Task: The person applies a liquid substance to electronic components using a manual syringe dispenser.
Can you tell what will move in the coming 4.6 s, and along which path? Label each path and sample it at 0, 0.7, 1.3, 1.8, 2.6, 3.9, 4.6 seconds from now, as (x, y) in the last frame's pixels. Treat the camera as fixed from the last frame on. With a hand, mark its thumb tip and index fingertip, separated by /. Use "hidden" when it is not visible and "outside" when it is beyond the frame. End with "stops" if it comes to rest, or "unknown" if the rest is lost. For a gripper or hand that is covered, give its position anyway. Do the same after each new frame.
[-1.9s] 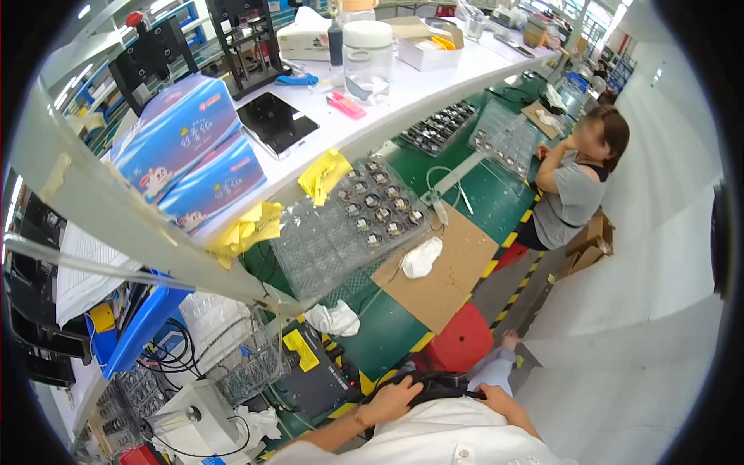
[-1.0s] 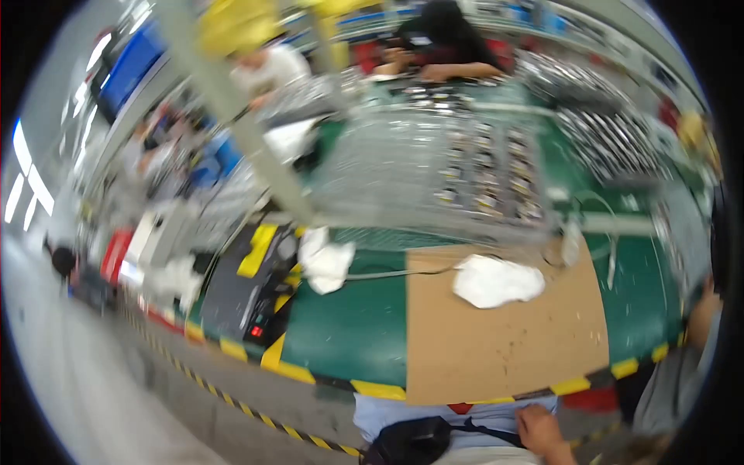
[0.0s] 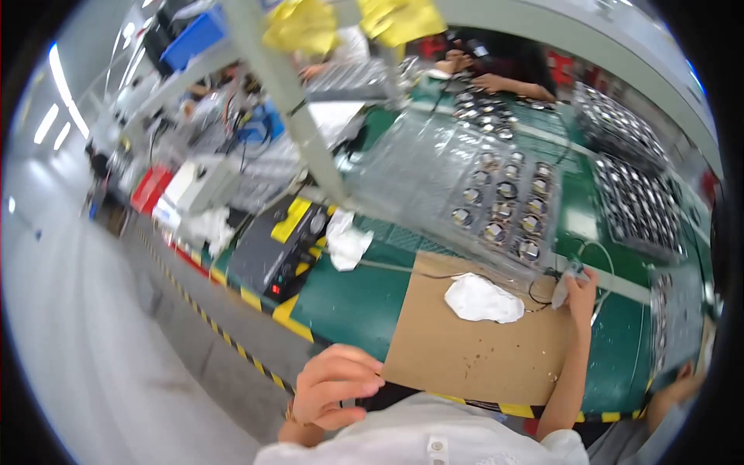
clear syringe dispenser: (565, 286) (590, 270) (585, 267) (583, 268) (580, 265) (588, 281) (584, 292)
left hand: (372, 415)/(374, 386) outside/(479, 460) outside outside (512, 435)/(563, 439) (280, 294)/(240, 267) (395, 291)/(394, 263)
right hand: (570, 276)/(581, 271) (601, 273)/(599, 261) (594, 267)/(594, 258) (593, 266)/(592, 258) (591, 261)/(590, 252) (597, 290)/(599, 258) (578, 291)/(588, 279)

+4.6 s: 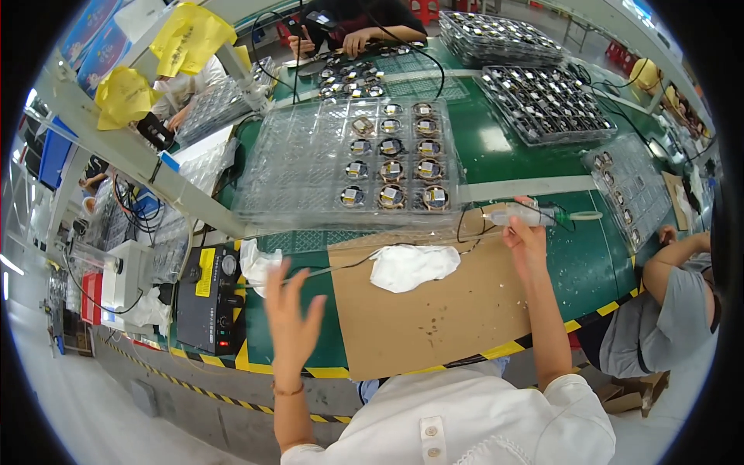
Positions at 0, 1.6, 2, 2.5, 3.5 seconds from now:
clear syringe dispenser: (517, 214) (477, 237) (475, 237) (474, 235) (469, 234)
round black and gold watch case: (435, 198) (435, 198) (435, 198) (435, 198) (394, 245)
left hand: (321, 300)/(306, 275) (365, 267)/(361, 254) (358, 268)/(353, 254) (366, 224)/(368, 213) (402, 244)/(407, 236)
right hand: (510, 217)/(517, 199) (458, 239)/(461, 228) (454, 240)/(459, 229) stops

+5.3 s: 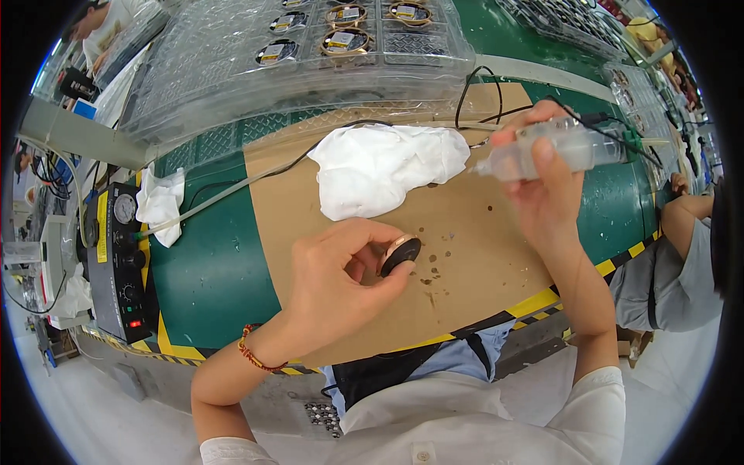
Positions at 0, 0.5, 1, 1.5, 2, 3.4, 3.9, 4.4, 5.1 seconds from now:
clear syringe dispenser: (552, 151) (502, 212) (493, 214) (495, 211) (500, 211) (509, 209) (514, 211) (517, 216) (515, 221)
left hand: (401, 266)/(401, 245) (400, 265)/(399, 245) (399, 265)/(395, 245) (401, 265)/(396, 243) (401, 263)/(402, 235) (395, 260)/(408, 225) (397, 260)/(395, 231) (396, 262)/(393, 211) (395, 258)/(402, 217)
right hand: (529, 137)/(529, 117) (477, 236)/(471, 177) (460, 239)/(462, 177) (456, 234)/(464, 175) (455, 234)/(466, 177) (470, 232)/(479, 169) (470, 234)/(484, 170) (459, 244)/(481, 182) (457, 248)/(471, 186)

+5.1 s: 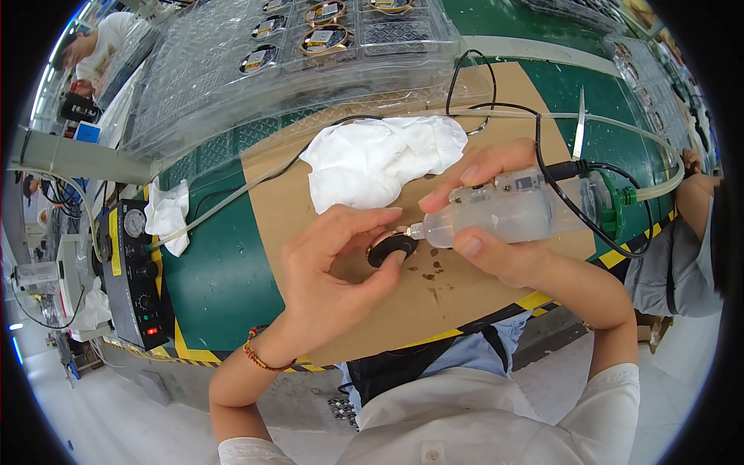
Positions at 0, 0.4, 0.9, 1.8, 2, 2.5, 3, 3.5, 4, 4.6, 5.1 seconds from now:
clear syringe dispenser: (511, 210) (512, 211) (515, 211) (518, 210) (519, 210) (519, 209) (516, 216) (516, 152) (513, 131) (517, 118) (519, 131)
round black and gold watch case: (392, 248) (392, 246) (393, 241) (392, 242) (391, 241) (390, 241) (390, 239) (398, 249) (399, 253) (399, 263) (398, 259)
left hand: (394, 254)/(397, 213) (393, 256)/(395, 223) (396, 255)/(389, 234) (390, 258)/(377, 215) (390, 256)/(374, 213) (387, 257)/(387, 219) (386, 252)/(385, 212) (397, 261)/(386, 211) (399, 264)/(388, 218) (403, 274)/(393, 226) (165, 298)/(141, 284)
right hand: (450, 243)/(461, 176) (451, 242)/(466, 175) (459, 249)/(477, 174) (462, 247)/(481, 175) unknown

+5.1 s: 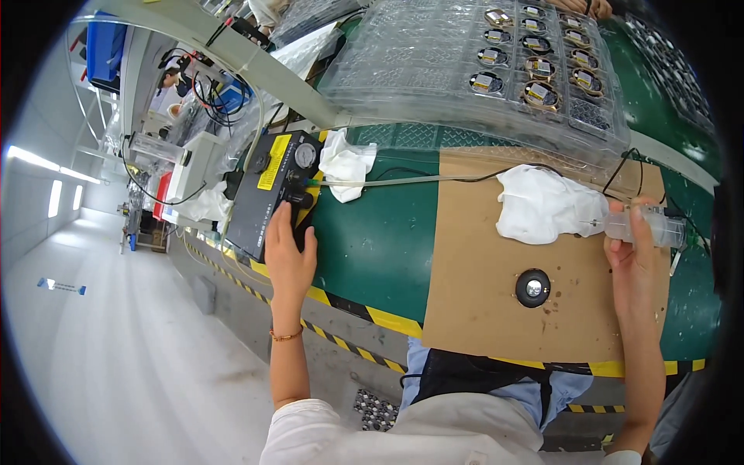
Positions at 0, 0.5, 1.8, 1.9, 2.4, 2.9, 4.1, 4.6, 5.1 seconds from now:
clear syringe dispenser: (643, 228) (645, 228) (641, 215) (641, 218) (640, 217) (641, 217) (647, 216) (645, 209) (645, 210)
left hand: (307, 228)/(291, 206) (311, 209)/(300, 191) (292, 207)/(313, 192) (302, 210)/(318, 192) (294, 204)/(307, 188) (300, 205)/(310, 188) (297, 203)/(309, 188) (299, 211)/(314, 208) (299, 216)/(310, 198)
right hand: (636, 206)/(635, 198) (636, 208)/(638, 199) (630, 195)/(632, 191) (629, 198)/(631, 193) (629, 194)/(631, 192) (630, 194)/(630, 193) (637, 193)/(636, 192) stops

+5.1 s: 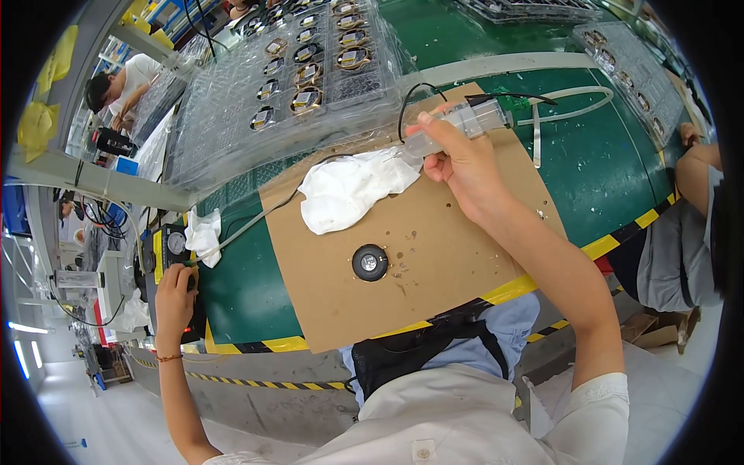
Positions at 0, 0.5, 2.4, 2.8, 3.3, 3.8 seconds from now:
clear syringe dispenser: (455, 129) (457, 130) (446, 141) (438, 150) (438, 149) (443, 143)
left hand: (191, 294)/(191, 276) (189, 289)/(188, 271) (353, 193)/(350, 182) (361, 197)/(359, 188) (359, 202)/(351, 193) (356, 201)/(347, 193)
right hand: (424, 117)/(433, 118) (428, 116)/(437, 114) (414, 133)/(420, 129) (401, 146)/(415, 134) (404, 146)/(413, 129) (412, 136)/(419, 131)

